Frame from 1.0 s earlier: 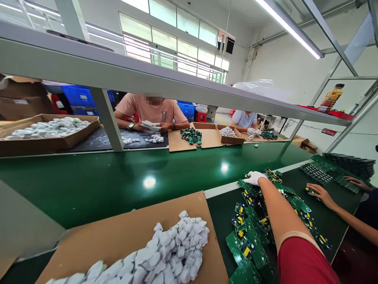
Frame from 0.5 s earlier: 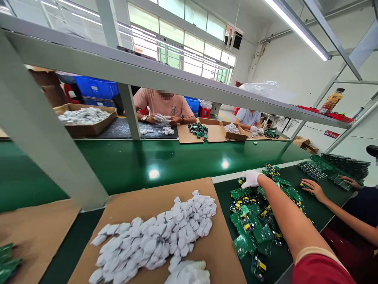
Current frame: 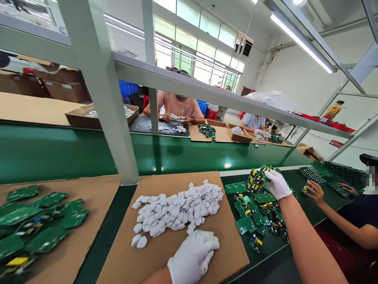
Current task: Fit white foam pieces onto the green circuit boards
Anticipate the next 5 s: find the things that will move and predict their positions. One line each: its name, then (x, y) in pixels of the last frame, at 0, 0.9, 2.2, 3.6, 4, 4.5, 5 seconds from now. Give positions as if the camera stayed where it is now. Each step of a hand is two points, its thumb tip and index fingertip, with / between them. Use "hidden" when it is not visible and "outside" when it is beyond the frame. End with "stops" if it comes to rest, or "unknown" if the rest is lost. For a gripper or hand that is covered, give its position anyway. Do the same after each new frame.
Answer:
green circuit board panel: (260, 179) (193, 224) outside outside outside outside hidden
left hand: (212, 249)/(219, 252) (171, 241)/(183, 232) unknown
right hand: (264, 172)/(260, 174) (214, 209)/(205, 204) outside (15, 268)/(48, 264) outside outside (99, 224)/(93, 206)

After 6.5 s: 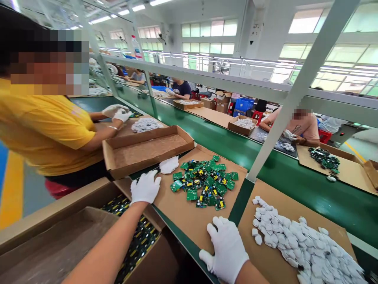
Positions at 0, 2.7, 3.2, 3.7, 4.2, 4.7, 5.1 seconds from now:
green circuit board panel: hidden outside outside outside outside (260, 238) (226, 221)
right hand: (200, 255)/(208, 227) outside outside outside outside (287, 231)/(278, 224) (235, 192)/(239, 198)

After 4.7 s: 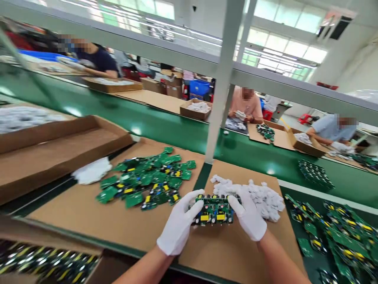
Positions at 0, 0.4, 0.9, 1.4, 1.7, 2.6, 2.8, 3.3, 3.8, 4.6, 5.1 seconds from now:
green circuit board panel: (214, 210) (180, 210) (157, 193) (157, 189) (154, 189) (155, 191) (161, 195) (161, 195) hidden hidden hidden
left hand: (203, 199)/(203, 192) (163, 198)/(169, 194) (137, 187)/(141, 183) (135, 176)/(137, 172) (117, 172)/(97, 160) (113, 164)/(132, 173) (128, 157)/(125, 151) (146, 167)/(146, 171) (189, 175)/(192, 171) (233, 230)/(243, 234) (229, 231)/(241, 237)
right hand: (229, 196)/(224, 193) (181, 179)/(188, 183) (155, 165)/(164, 156) (146, 170)/(151, 164) (141, 173)/(151, 173) (136, 166)/(139, 175) (151, 153)/(152, 155) (190, 206)/(187, 189) (291, 219)/(285, 207) (316, 229)/(318, 214) (314, 209)/(308, 206)

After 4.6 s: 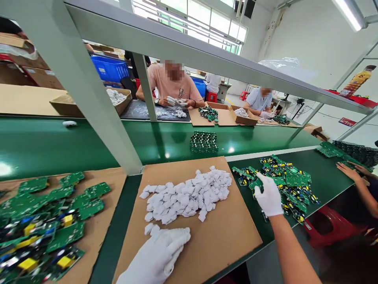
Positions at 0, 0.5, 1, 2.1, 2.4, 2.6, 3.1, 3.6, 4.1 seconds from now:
green circuit board strip: (254, 181) (254, 179) (129, 241) outside outside outside hidden hidden hidden
left hand: (174, 245)/(189, 238) (172, 247)/(189, 242) (119, 241)/(130, 240) unknown
right hand: (257, 186)/(257, 174) (252, 172)/(248, 171) (169, 205)/(165, 197) outside unknown

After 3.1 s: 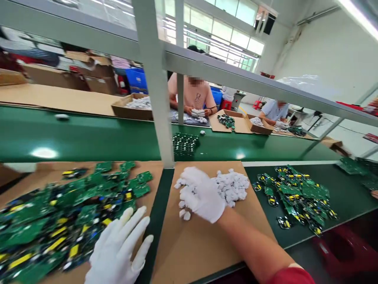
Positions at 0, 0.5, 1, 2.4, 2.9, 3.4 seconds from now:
small green circuit board section: (260, 185) (260, 185) (260, 185) (257, 180) (270, 170) (185, 178)
left hand: (147, 233)/(150, 216) (160, 231)/(167, 210) (160, 231)/(164, 212) (158, 238)/(165, 224) unknown
right hand: (185, 192)/(183, 174) (258, 187)/(261, 173) (256, 189)/(254, 171) (256, 179)/(256, 173) (262, 170)/(261, 166) (183, 190)/(177, 172)

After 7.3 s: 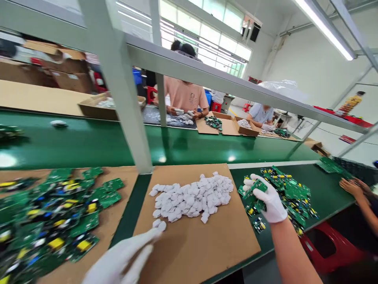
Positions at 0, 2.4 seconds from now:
right hand: (254, 191)/(252, 178) (265, 194)/(262, 181)

